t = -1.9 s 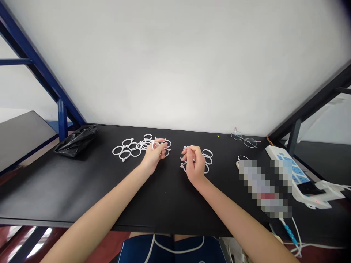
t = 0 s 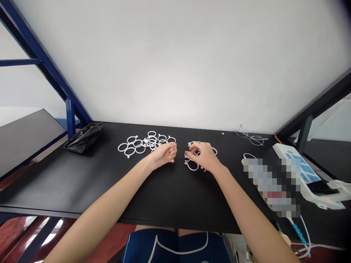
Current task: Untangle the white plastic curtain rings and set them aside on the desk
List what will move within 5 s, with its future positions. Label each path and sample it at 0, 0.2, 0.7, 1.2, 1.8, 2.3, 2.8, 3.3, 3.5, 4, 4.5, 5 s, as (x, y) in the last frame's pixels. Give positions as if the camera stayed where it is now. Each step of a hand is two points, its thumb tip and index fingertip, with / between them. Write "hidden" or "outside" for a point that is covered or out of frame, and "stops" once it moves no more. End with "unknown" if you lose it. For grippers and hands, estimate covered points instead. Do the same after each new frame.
white plastic curtain ring: (193, 154) (192, 154) (191, 154) (193, 150) (188, 150) (183, 148) (180, 148) stops
left hand: (178, 143)/(173, 149) (177, 143)/(175, 146) (178, 145)/(179, 148) (179, 143)/(181, 149) (188, 157)/(185, 147) (187, 155)/(184, 147) (185, 152)/(184, 147) (180, 147)/(182, 151) (180, 145)/(181, 151) (182, 144)/(181, 152) (182, 145)/(182, 152) (182, 148)/(185, 152)
right hand: (188, 152)/(191, 152) (184, 155)/(188, 154) (184, 152)/(186, 155) (187, 146)/(188, 150) (191, 139)/(190, 144) (189, 141)/(186, 142) (188, 142)/(188, 146) (185, 143)/(187, 150) (184, 144)/(187, 151) (186, 144)/(187, 155) (187, 146)/(188, 157) (186, 147)/(188, 158)

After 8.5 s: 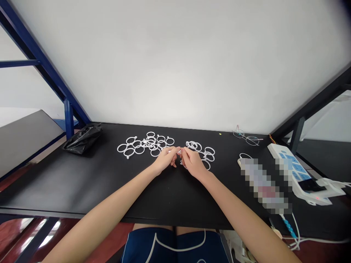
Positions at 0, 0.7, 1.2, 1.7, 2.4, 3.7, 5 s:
white plastic curtain ring: (174, 151) (175, 152) (175, 152) (175, 152) (175, 151) (175, 152) (160, 143)
left hand: (181, 147)/(176, 158) (178, 146)/(179, 156) (178, 146)/(178, 156) (178, 146)/(179, 156) (179, 145)/(177, 158) (180, 146)/(176, 157) (153, 134)/(168, 141)
right hand: (181, 148)/(182, 159) (182, 149)/(184, 159) (181, 150)/(184, 160) (181, 150)/(183, 160) (181, 149)/(184, 160) (181, 149)/(183, 160) (185, 151)/(182, 151)

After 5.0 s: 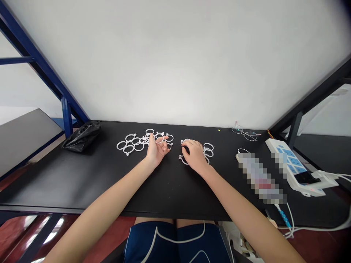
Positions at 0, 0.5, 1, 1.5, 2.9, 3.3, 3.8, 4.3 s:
white plastic curtain ring: (159, 140) (163, 138) (167, 137) stops
white plastic curtain ring: (187, 143) (186, 144) (185, 143) (183, 144) (178, 144) (181, 146) (179, 148) (178, 148)
left hand: (152, 131)/(167, 138) (159, 137)/(167, 137) (165, 134)/(171, 140) (176, 139)/(181, 144) (176, 139)/(177, 148) (185, 154)/(184, 153) (183, 152)/(183, 144) (183, 152)/(184, 147)
right hand: (184, 147)/(181, 147) (184, 146)/(180, 147) (185, 145)/(182, 145) (183, 145)/(180, 139) (188, 142)/(187, 144) (185, 143)/(184, 144) stops

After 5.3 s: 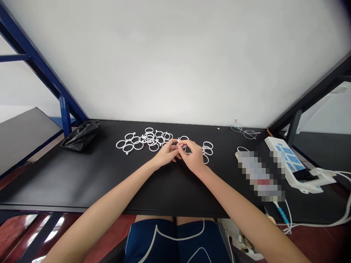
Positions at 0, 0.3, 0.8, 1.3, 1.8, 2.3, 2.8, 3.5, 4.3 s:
white plastic curtain ring: (179, 145) (179, 145) (183, 142) (186, 142) (185, 136) (184, 138) (181, 139) (175, 147) (174, 147)
right hand: (181, 145)/(178, 146) (181, 144)/(178, 144) (187, 145)/(179, 143) (191, 146)/(185, 147) (186, 142)/(180, 135) (184, 143)/(178, 137) (182, 145)/(176, 139) (181, 145)/(175, 140) (178, 147)/(175, 147)

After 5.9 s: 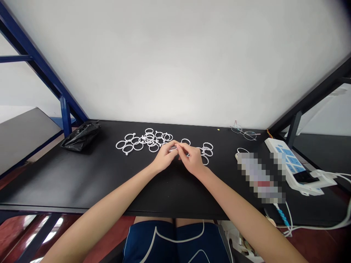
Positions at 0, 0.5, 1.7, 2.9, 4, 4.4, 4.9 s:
left hand: (179, 150)/(182, 150) (178, 150)/(182, 150) (179, 150)/(181, 151) (178, 151)/(182, 150) (178, 151)/(181, 150) (176, 148)/(177, 147) (170, 142)/(176, 148)

